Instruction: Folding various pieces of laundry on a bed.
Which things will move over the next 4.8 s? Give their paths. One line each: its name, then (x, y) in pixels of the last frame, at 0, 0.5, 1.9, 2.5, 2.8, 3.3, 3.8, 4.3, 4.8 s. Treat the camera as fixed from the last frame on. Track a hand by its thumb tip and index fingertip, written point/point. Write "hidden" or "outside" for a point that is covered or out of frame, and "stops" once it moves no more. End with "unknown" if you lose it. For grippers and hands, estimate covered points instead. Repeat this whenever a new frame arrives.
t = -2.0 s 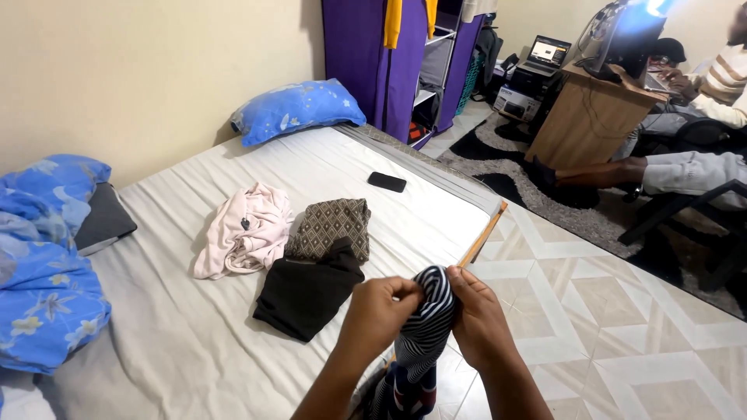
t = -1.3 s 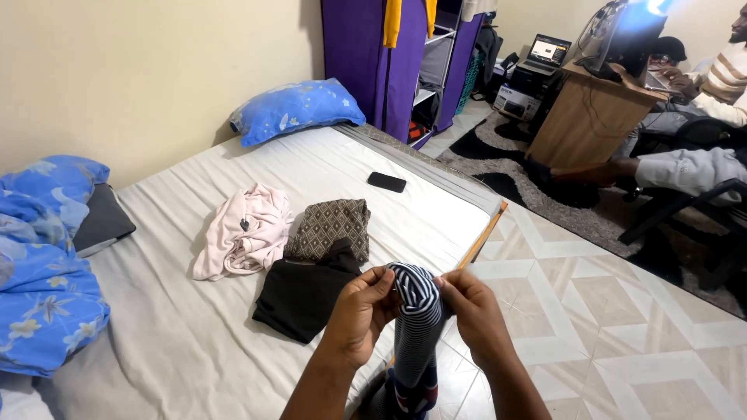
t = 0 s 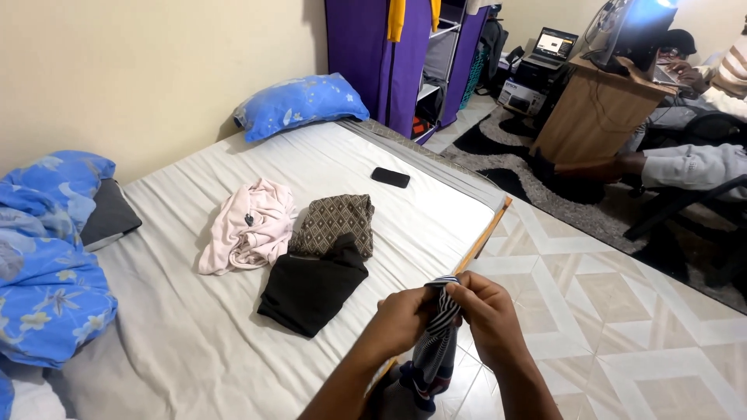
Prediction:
navy, red and white striped sweater: (433, 348) (420, 345) (422, 333) (398, 355) (392, 366) outside outside outside (440, 397)
left hand: (434, 310)/(443, 312) (413, 265)/(410, 271) (404, 264)/(432, 270) (384, 254)/(395, 264) (385, 260)/(393, 264) (401, 316)/(407, 319) (398, 348)/(400, 353) (391, 411)/(390, 416) (426, 345)/(423, 350)
right hand: (453, 285)/(455, 300) (448, 283)/(445, 300) (462, 265)/(452, 281) (428, 299)/(421, 289) (394, 332)/(384, 323) (415, 311)/(401, 316) (408, 358)/(400, 360) (396, 406)/(392, 408) (459, 396)/(455, 392)

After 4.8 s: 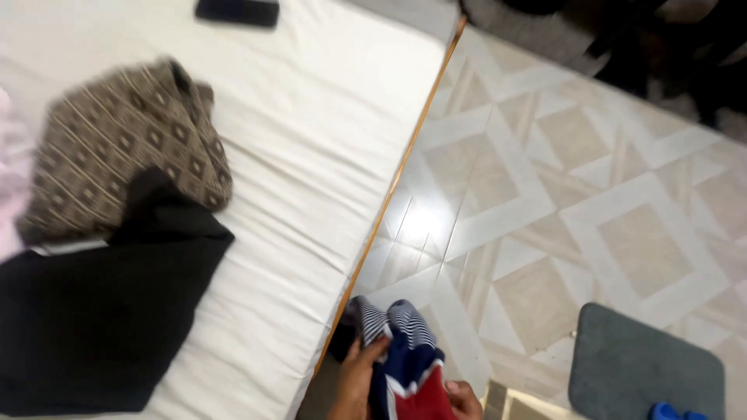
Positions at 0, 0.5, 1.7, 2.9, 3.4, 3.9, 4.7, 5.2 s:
navy, red and white striped sweater: (406, 367) (515, 352) outside outside outside outside outside outside
left hand: (376, 340)/(372, 333) outside/(409, 308) unknown

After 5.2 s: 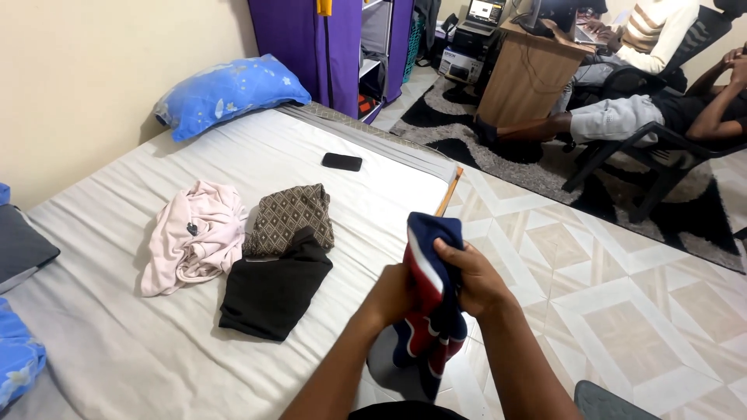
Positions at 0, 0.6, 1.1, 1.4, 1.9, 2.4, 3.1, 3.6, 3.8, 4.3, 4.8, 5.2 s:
navy, red and white striped sweater: (430, 297) (423, 302) (400, 308) (392, 325) (416, 300) (410, 317) (388, 308) (408, 320) (392, 319) (374, 329) (379, 336) (372, 342)
left hand: (425, 279)/(430, 277) (429, 279)/(424, 264) (364, 239)/(373, 252) (366, 248)/(373, 255) (405, 257)/(400, 257) (393, 260)/(398, 274) (360, 248)/(376, 268) (413, 263)/(396, 270) (398, 275)/(374, 282) (362, 297)/(354, 288) (369, 314)/(367, 314) (333, 293)/(345, 291)
right hand: (442, 242)/(429, 243) (433, 246)/(426, 251) (409, 246)/(423, 249) (393, 279)/(397, 268) (447, 245)/(429, 246) (429, 239)/(419, 255) (411, 266)/(406, 281) (436, 252)/(418, 258) (399, 249)/(384, 262) (371, 248)/(366, 262) (384, 256)/(373, 270) (385, 273)/(386, 286)

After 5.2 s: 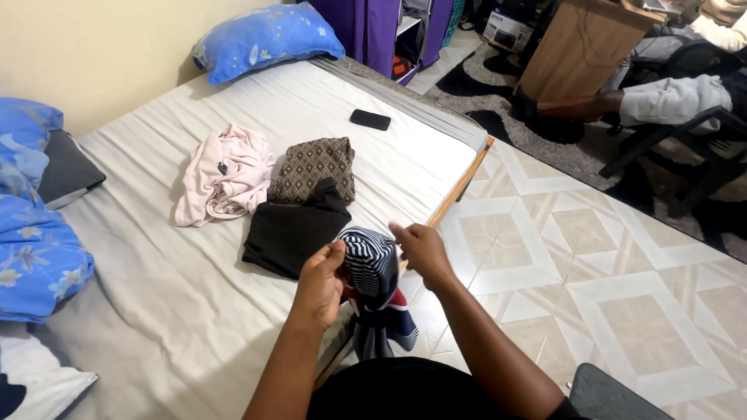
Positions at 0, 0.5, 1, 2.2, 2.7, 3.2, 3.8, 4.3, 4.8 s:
navy, red and white striped sweater: (373, 292) (368, 290) (366, 291) (359, 284) (357, 284) (364, 285) (364, 281) (358, 282) (368, 286)
left hand: (340, 242)/(352, 242) (324, 238)/(343, 237) (330, 235)/(337, 251) (321, 219)/(334, 224) (329, 213)/(320, 223) (360, 236)/(364, 234) (351, 241)/(355, 241) (328, 225)/(330, 232) (360, 240)/(360, 242)
right hand: (393, 230)/(392, 244) (391, 244)/(391, 251) (391, 228)/(379, 237) (378, 217)/(382, 230) (387, 220)/(376, 231) (392, 206)/(378, 223) (395, 206)/(381, 223) (366, 235)/(365, 243) (375, 210)/(369, 227)

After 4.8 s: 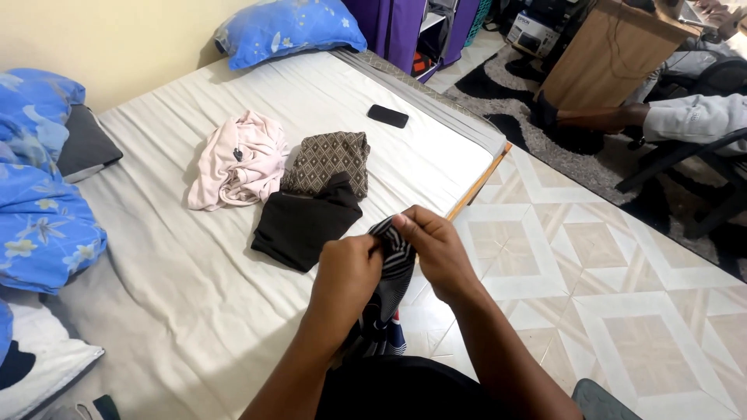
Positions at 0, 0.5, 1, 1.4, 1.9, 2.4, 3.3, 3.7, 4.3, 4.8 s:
navy, red and white striped sweater: (388, 292) (388, 293) (379, 293) (372, 292) (363, 293) (372, 291) (367, 289) (367, 293) (351, 304) (356, 270)
left hand: (382, 244)/(381, 247) (385, 252)/(388, 244) (377, 251)/(374, 242) (346, 221)/(353, 201) (345, 219)/(345, 216) (369, 244)/(370, 253) (344, 228)/(348, 247) (335, 216)/(345, 235) (337, 244)/(354, 223) (340, 251)/(358, 248)
right hand: (400, 215)/(392, 231) (398, 215)/(392, 233) (393, 215)/(390, 237) (383, 225)/(388, 240) (378, 242)/(376, 256) (410, 213)/(404, 234) (401, 223)/(396, 242) (376, 250)/(367, 249) (380, 266)/(366, 300) (401, 264)/(392, 246)

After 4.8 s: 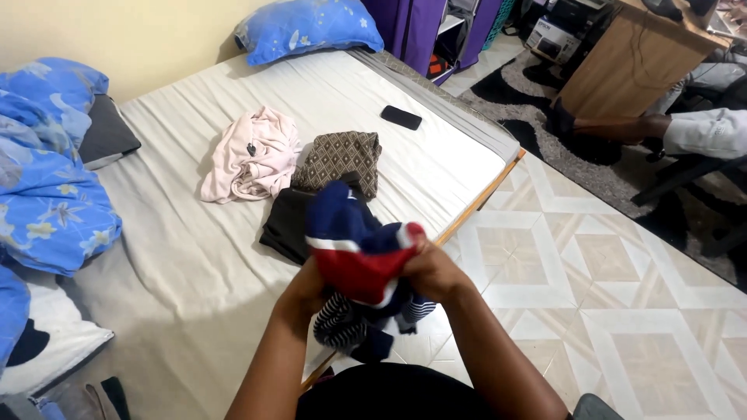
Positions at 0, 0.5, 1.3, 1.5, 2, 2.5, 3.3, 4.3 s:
navy, red and white striped sweater: (362, 268) (356, 285) (335, 309) (369, 340) (433, 358) (373, 361) outside (284, 366)
left hand: (347, 248)/(365, 247) (341, 224)/(365, 246) (307, 272)/(323, 268) (373, 320)/(380, 303) (369, 316)/(361, 289) (298, 373)/(281, 352) (152, 415)/(147, 393) (147, 381)/(108, 371)
right hand: (407, 264)/(398, 246) (368, 315)/(367, 314) (359, 289)/(350, 284) (380, 252)/(367, 246) (460, 263)/(441, 282) (404, 243)/(394, 254) (361, 219)/(356, 217) (345, 239)/(325, 229)

